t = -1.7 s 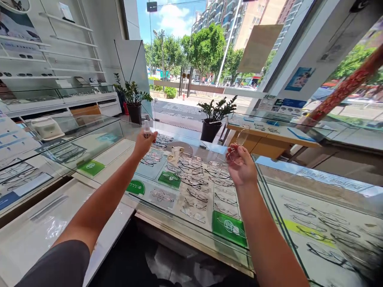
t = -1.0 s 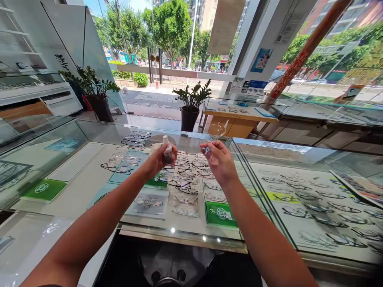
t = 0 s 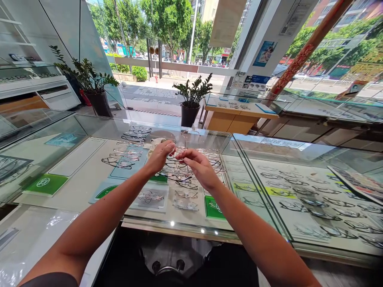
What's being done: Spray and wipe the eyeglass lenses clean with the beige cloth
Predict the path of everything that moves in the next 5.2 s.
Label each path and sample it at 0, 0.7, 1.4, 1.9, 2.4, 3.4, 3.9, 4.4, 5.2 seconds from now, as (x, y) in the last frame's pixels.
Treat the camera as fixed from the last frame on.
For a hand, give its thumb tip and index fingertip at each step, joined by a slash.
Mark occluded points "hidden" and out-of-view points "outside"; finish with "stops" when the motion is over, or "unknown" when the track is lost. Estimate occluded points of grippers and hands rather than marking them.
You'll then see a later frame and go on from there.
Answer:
small spray bottle: (170, 150) (115, 129) (171, 149) (90, 135) (90, 138) (91, 143) stops
thin wire-frame eyeglasses: (182, 151) (202, 145) (197, 144) (201, 146) (202, 146) (204, 151) (198, 146) (195, 146) (197, 143)
beige cloth: (155, 144) (155, 144) (155, 144) (155, 144) (155, 144) (156, 143) (189, 150) (186, 163) (189, 159)
left hand: (176, 142)/(173, 154) (106, 117)/(117, 125) (174, 143)/(170, 151) (99, 137)/(93, 133) unknown
right hand: (184, 158)/(181, 157) (205, 142)/(203, 142) (200, 147)/(197, 146) (205, 144)/(200, 144) (209, 144)/(205, 143) (210, 146)/(208, 145) (205, 147)/(201, 148) (199, 148)/(197, 150) (201, 146)/(202, 145)

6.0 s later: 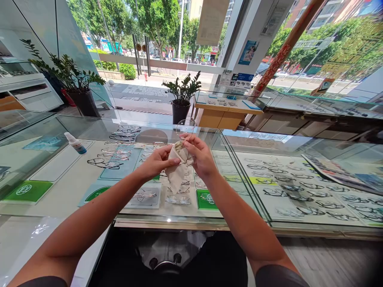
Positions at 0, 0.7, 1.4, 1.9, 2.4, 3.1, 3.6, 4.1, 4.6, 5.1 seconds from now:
thin wire-frame eyeglasses: (183, 139) (178, 143) (176, 143) (192, 87) (195, 85) (193, 89) (193, 91) (193, 90) (190, 89) (201, 89)
beige cloth: (178, 167) (173, 167) (173, 166) (199, 119) (200, 121) (196, 121) (196, 122) (192, 123) (193, 121) (188, 109)
left hand: (182, 160)/(184, 154) (181, 155)/(180, 150) (182, 159)/(181, 149) (199, 106)/(195, 109) (201, 122)/(197, 104) (197, 115)/(196, 115) (203, 110)/(196, 108) (198, 120)/(196, 117) (195, 102)/(195, 110) (188, 94)/(183, 111)
right hand: (184, 143)/(186, 144) (178, 147)/(180, 149) (177, 148)/(178, 149) (195, 85)/(194, 91) (200, 85)/(198, 97) (201, 87)/(199, 99) (199, 85)/(197, 100) (202, 88)/(199, 98) (195, 90)/(196, 100) (205, 88)/(203, 94)

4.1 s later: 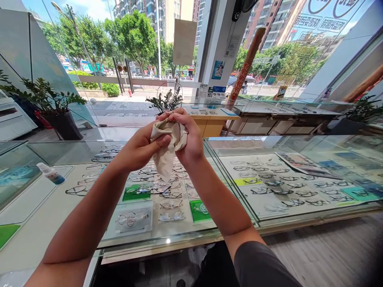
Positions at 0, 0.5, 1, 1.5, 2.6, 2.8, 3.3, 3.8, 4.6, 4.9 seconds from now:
thin wire-frame eyeglasses: (168, 114) (164, 114) (175, 113) (188, 108) (164, 122) (163, 121) (161, 129) (161, 133) (162, 135) (164, 131)
beige cloth: (167, 146) (168, 144) (163, 138) (153, 131) (154, 134) (153, 134) (149, 127) (149, 135) (148, 139) (156, 139)
left hand: (175, 140)/(175, 135) (170, 124)/(173, 129) (162, 119)/(162, 131) (152, 114)/(153, 122) (161, 123)/(155, 126) (158, 117)/(152, 124) (148, 114)/(148, 123) (162, 130)/(157, 125) (159, 138)/(155, 125) (150, 114)/(149, 128)
right hand: (174, 113)/(174, 119) (169, 115)/(171, 122) (177, 112)/(177, 116) (194, 103)/(193, 107) (165, 120)/(168, 124) (168, 118)/(171, 124) (160, 128)/(164, 134) (160, 136)/(158, 135) (161, 135)/(158, 135) (159, 138)/(158, 138)

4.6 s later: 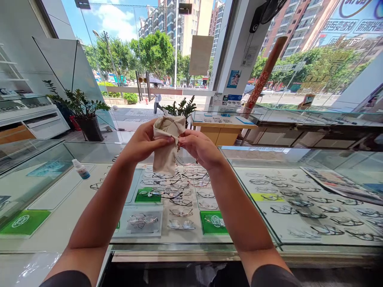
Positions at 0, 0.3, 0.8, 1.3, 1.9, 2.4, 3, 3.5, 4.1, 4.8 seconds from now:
thin wire-frame eyeglasses: (179, 141) (182, 138) (179, 138) (180, 140) (181, 134) (179, 134) (180, 136) (183, 138) (185, 129) (182, 139)
beige cloth: (166, 143) (174, 144) (169, 144) (168, 142) (172, 143) (173, 145) (170, 143) (169, 131) (135, 126) (154, 135)
left hand: (177, 144)/(173, 131) (171, 121)/(168, 133) (179, 139)/(174, 132) (172, 138)/(172, 132) (167, 121)/(167, 133) (182, 130)/(174, 131) (182, 135)/(174, 129) (160, 114)/(159, 127) (136, 109)/(138, 110) (178, 147)/(174, 108)
right hand: (178, 141)/(176, 140) (177, 143)/(175, 144) (179, 142)/(175, 140) (181, 141)/(178, 140) (179, 143)/(176, 141) (177, 144)/(173, 142) (179, 143)/(174, 139) (182, 136)/(186, 138) (193, 124)/(194, 129) (187, 137)/(189, 141)

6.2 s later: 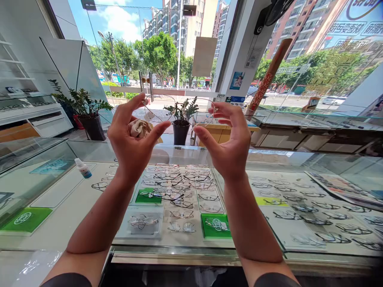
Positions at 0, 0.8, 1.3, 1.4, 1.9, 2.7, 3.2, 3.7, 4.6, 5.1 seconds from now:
beige cloth: (140, 129) (146, 130) (145, 130) (145, 130) (147, 131) (151, 132) (150, 132) (150, 133) (149, 132) (146, 129)
left hand: (166, 128)/(145, 96) (174, 127)/(157, 101) (172, 130)/(158, 102) (173, 133)/(157, 104) (174, 126)/(158, 106) (177, 126)/(163, 109) (176, 126)/(161, 109) (180, 129)/(160, 109) (177, 127)/(158, 107) (171, 122)/(152, 95)
right hand: (195, 127)/(209, 104) (200, 125)/(213, 103) (199, 126)/(210, 106) (199, 126)/(210, 105) (201, 128)/(209, 107) (203, 129)/(211, 106) (203, 129)/(210, 108) (202, 130)/(210, 110) (201, 131)/(208, 111) (200, 125)/(213, 94)

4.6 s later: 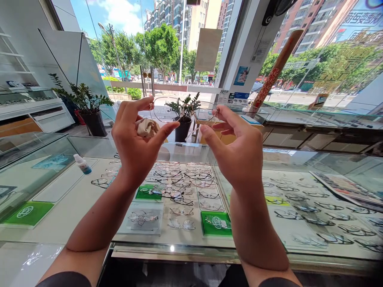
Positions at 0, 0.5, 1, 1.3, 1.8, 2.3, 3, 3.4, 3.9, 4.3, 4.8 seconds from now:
thin wire-frame eyeglasses: (185, 111) (183, 105) (178, 104) (179, 105) (183, 106) (183, 107) (183, 110) (189, 129) (189, 131) (189, 124) (179, 118)
beige cloth: (147, 128) (144, 125) (144, 127) (145, 129) (148, 130) (149, 131) (147, 131) (157, 136) (158, 137) (157, 141) (160, 138)
left hand: (177, 123)/(156, 101) (171, 117)/(151, 88) (169, 117)/(139, 84) (170, 119)/(139, 87) (174, 124)/(140, 90) (175, 126)/(141, 90) (173, 122)/(146, 92) (184, 139)/(170, 98) (187, 141)/(168, 93) (180, 129)/(178, 134) (183, 130)/(180, 129)
right hand: (202, 127)/(211, 105) (201, 121)/(217, 87) (199, 125)/(211, 99) (222, 114)/(218, 91) (225, 109)/(212, 98) (226, 110)/(211, 101) (224, 110)/(208, 101) (196, 131)/(194, 134) (193, 132)/(193, 135) (195, 126)/(194, 130) (183, 132)/(178, 130)

